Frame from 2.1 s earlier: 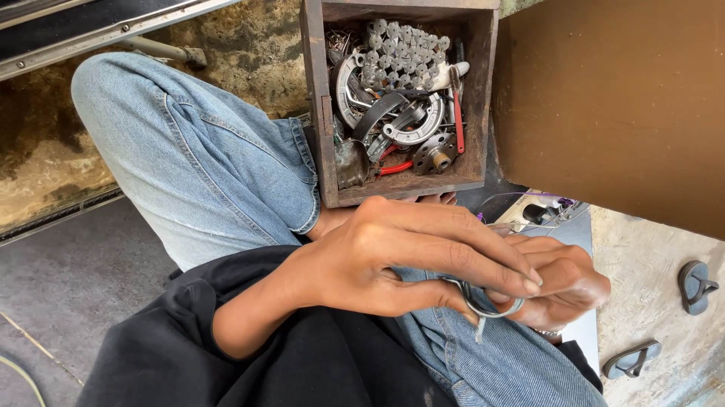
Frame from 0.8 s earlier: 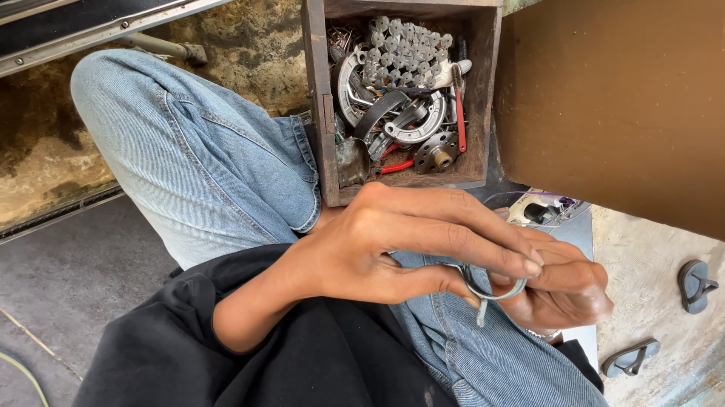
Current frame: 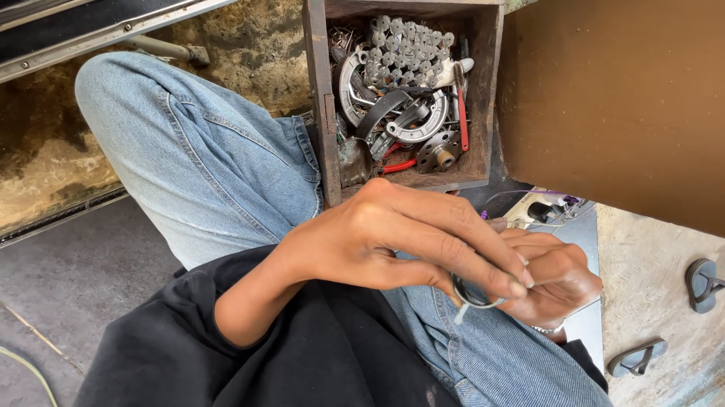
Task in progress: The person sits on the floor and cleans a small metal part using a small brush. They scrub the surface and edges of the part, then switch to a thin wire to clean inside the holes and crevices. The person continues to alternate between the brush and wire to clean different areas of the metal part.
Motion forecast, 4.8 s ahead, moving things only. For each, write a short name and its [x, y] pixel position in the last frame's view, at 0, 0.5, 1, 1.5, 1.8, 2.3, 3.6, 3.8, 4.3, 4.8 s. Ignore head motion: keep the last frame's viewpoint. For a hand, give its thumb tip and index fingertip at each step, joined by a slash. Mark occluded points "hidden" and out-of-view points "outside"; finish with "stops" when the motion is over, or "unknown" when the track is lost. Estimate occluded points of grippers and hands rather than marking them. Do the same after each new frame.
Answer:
silver spring hose clamp: [478, 288] [470, 296] [463, 297] [465, 287] [465, 289] [488, 281] [514, 264] [521, 269] [460, 288] [390, 317]
thin flat dark metal blade: hidden [495, 241] [489, 241] [491, 234] [490, 235] hidden [504, 244] [496, 243] [471, 239] [434, 233]
left hand: [456, 291]/[495, 289] [452, 310]/[483, 307] [442, 306]/[476, 305] [448, 300]/[481, 294] [445, 301]/[479, 296] [467, 299]/[503, 280] [499, 302]/[526, 238] [517, 314]/[526, 229] [465, 337]/[450, 247] [405, 365]/[381, 274]
right hand: [489, 294]/[514, 287] [491, 305]/[509, 292] [492, 303]/[499, 296] [476, 297]/[503, 296] [479, 298]/[506, 292] [492, 290]/[522, 281] [499, 262]/[508, 252] [506, 243]/[555, 231] [452, 246]/[488, 228] [415, 264]/[426, 251]

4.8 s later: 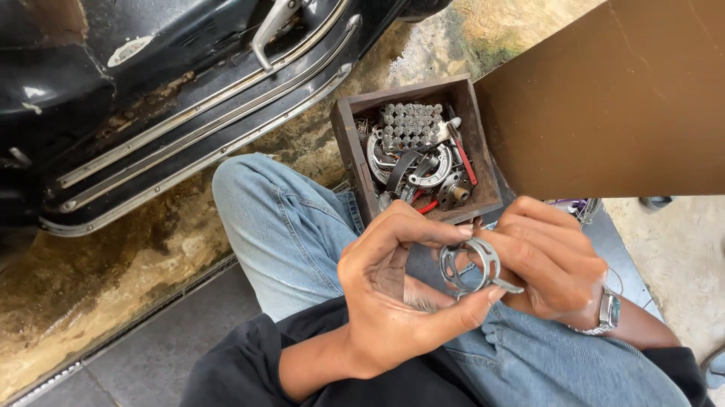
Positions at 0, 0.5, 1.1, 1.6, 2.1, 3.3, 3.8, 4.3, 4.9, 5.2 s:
silver spring hose clamp: [470, 265] [481, 262] [511, 254] [530, 259] [556, 273] [551, 286] [549, 278] [546, 275] stops
left hand: [488, 294]/[458, 238] [502, 287]/[471, 237] [530, 274]/[499, 230] [546, 280]/[517, 238] [570, 296]/[549, 249] [554, 314]/[555, 270] [553, 308]/[550, 260] [554, 300]/[547, 254] stops
right hand: [469, 253]/[475, 240] [471, 252]/[476, 245] [489, 251]/[494, 241] [510, 259]/[511, 245] [534, 259]/[538, 250] [540, 275]/[537, 255] [541, 264]/[537, 247] [531, 257]/[533, 246] [535, 266]/[530, 249] [534, 265]/[524, 249]

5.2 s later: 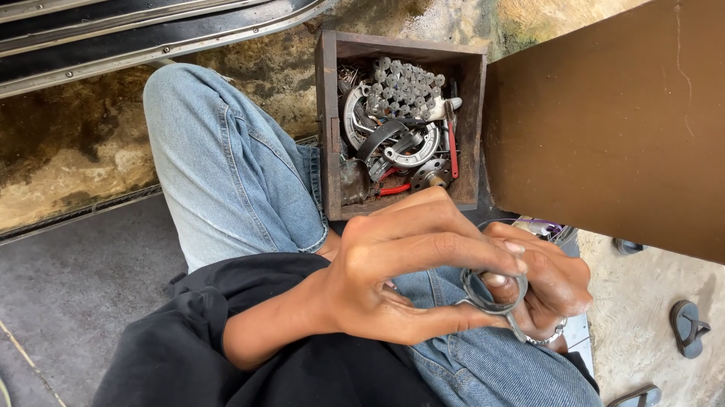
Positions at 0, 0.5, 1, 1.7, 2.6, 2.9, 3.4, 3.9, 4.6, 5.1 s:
silver spring hose clamp: [494, 289] [495, 282] [493, 284] [472, 304] [460, 304] [501, 243] [478, 262] [467, 309] hidden hidden
left hand: [495, 319]/[506, 268] [495, 311]/[502, 263] [489, 317]/[502, 268] [463, 309]/[492, 302] [445, 308]/[486, 302] [465, 273]/[486, 237] [452, 310]/[477, 216] [454, 327]/[486, 289] [446, 209]/[466, 237] [546, 294]/[544, 308]
right hand: [489, 276]/[483, 256] [487, 261]/[484, 242] [485, 270]/[484, 250] [469, 290]/[474, 279] [460, 289]/[466, 293] [497, 249]/[495, 239] [464, 256]/[471, 249] [476, 300]/[479, 293] [469, 318]/[491, 328] [462, 295]/[479, 313]

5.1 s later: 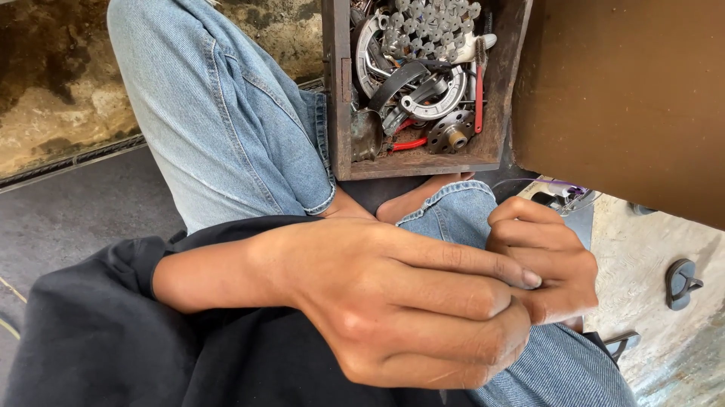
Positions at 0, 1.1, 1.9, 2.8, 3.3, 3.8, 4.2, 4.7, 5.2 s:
silver spring hose clamp: hidden [494, 277] [512, 256] [536, 320] [516, 219] [508, 169] [477, 169] [460, 196] [461, 202]
thin flat dark metal blade: hidden hidden hidden [580, 233] [506, 186] [559, 187] [537, 199] [510, 180] [501, 167]
left hand: [596, 298]/[593, 315] [487, 326]/[514, 260] [535, 298]/[520, 233] [519, 329]/[537, 253] [489, 227]/[505, 214] [508, 245]/[513, 137] [483, 207]/[484, 136] [462, 188]/[443, 167] [468, 154]/[469, 191]
right hand: [484, 283]/[501, 303] [490, 246]/[498, 239] [487, 244]/[496, 223] [593, 233]/[564, 225] [527, 228]/[479, 195] [477, 197]/[520, 176] [450, 231]/[495, 182] [516, 184]/[520, 187] [519, 175]/[505, 170]

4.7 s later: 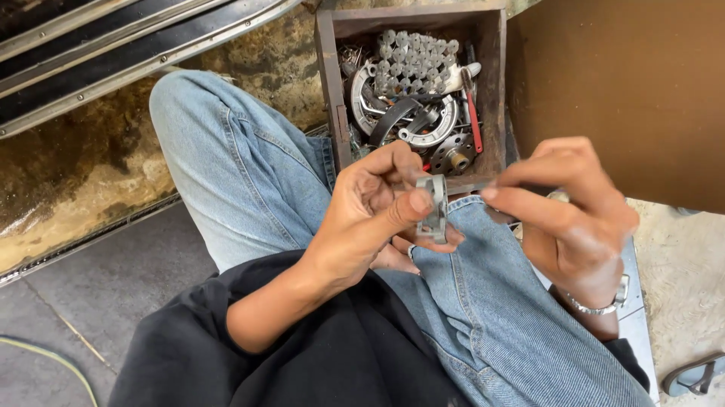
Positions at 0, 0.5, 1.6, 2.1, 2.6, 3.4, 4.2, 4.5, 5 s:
silver spring hose clamp: [432, 208] [439, 214] [449, 198] [431, 180] [419, 217] [412, 217] [407, 201] [406, 201] [419, 205]
thin flat dark metal blade: [485, 189] [466, 178] [490, 192] [472, 186] [463, 196] [460, 186] [449, 175] [448, 175] [461, 177]
left hand: [427, 202]/[417, 186] [430, 172]/[450, 203] [464, 233]/[451, 169] [435, 202]/[411, 200] [433, 189]/[398, 216] [430, 182]/[376, 208] [422, 167]/[413, 205] [423, 171]/[374, 200] [435, 179]/[382, 198]
right hand: [494, 191]/[491, 193] [483, 183]/[470, 181] [460, 196]/[470, 174] [476, 188]/[480, 198] [459, 202]/[465, 213] [445, 190]/[450, 198] [441, 181]/[442, 187] [436, 180]/[437, 185] [439, 186]/[445, 188]

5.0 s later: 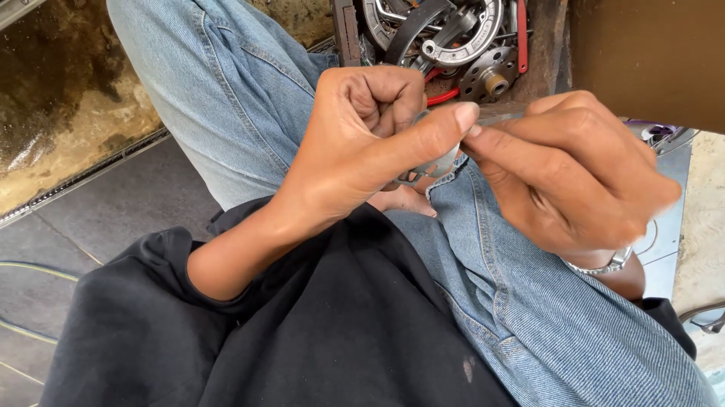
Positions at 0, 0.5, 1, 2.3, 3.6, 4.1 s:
silver spring hose clamp: [435, 161] [438, 154] [442, 149] [455, 147] [491, 94] [487, 101]
thin flat dark metal blade: [498, 119] [507, 116] [509, 117] [467, 150] [491, 98] [492, 106]
left hand: [460, 123]/[384, 150] [464, 116]/[389, 147] [466, 118]/[388, 142] [470, 145]/[417, 138] [516, 93]/[453, 85] [512, 102]/[446, 93]
right hand: [467, 131]/[474, 134] [471, 132]/[476, 134] [475, 132]/[484, 125] [489, 162]/[494, 145] [502, 127]/[519, 97] [504, 133]/[520, 102]

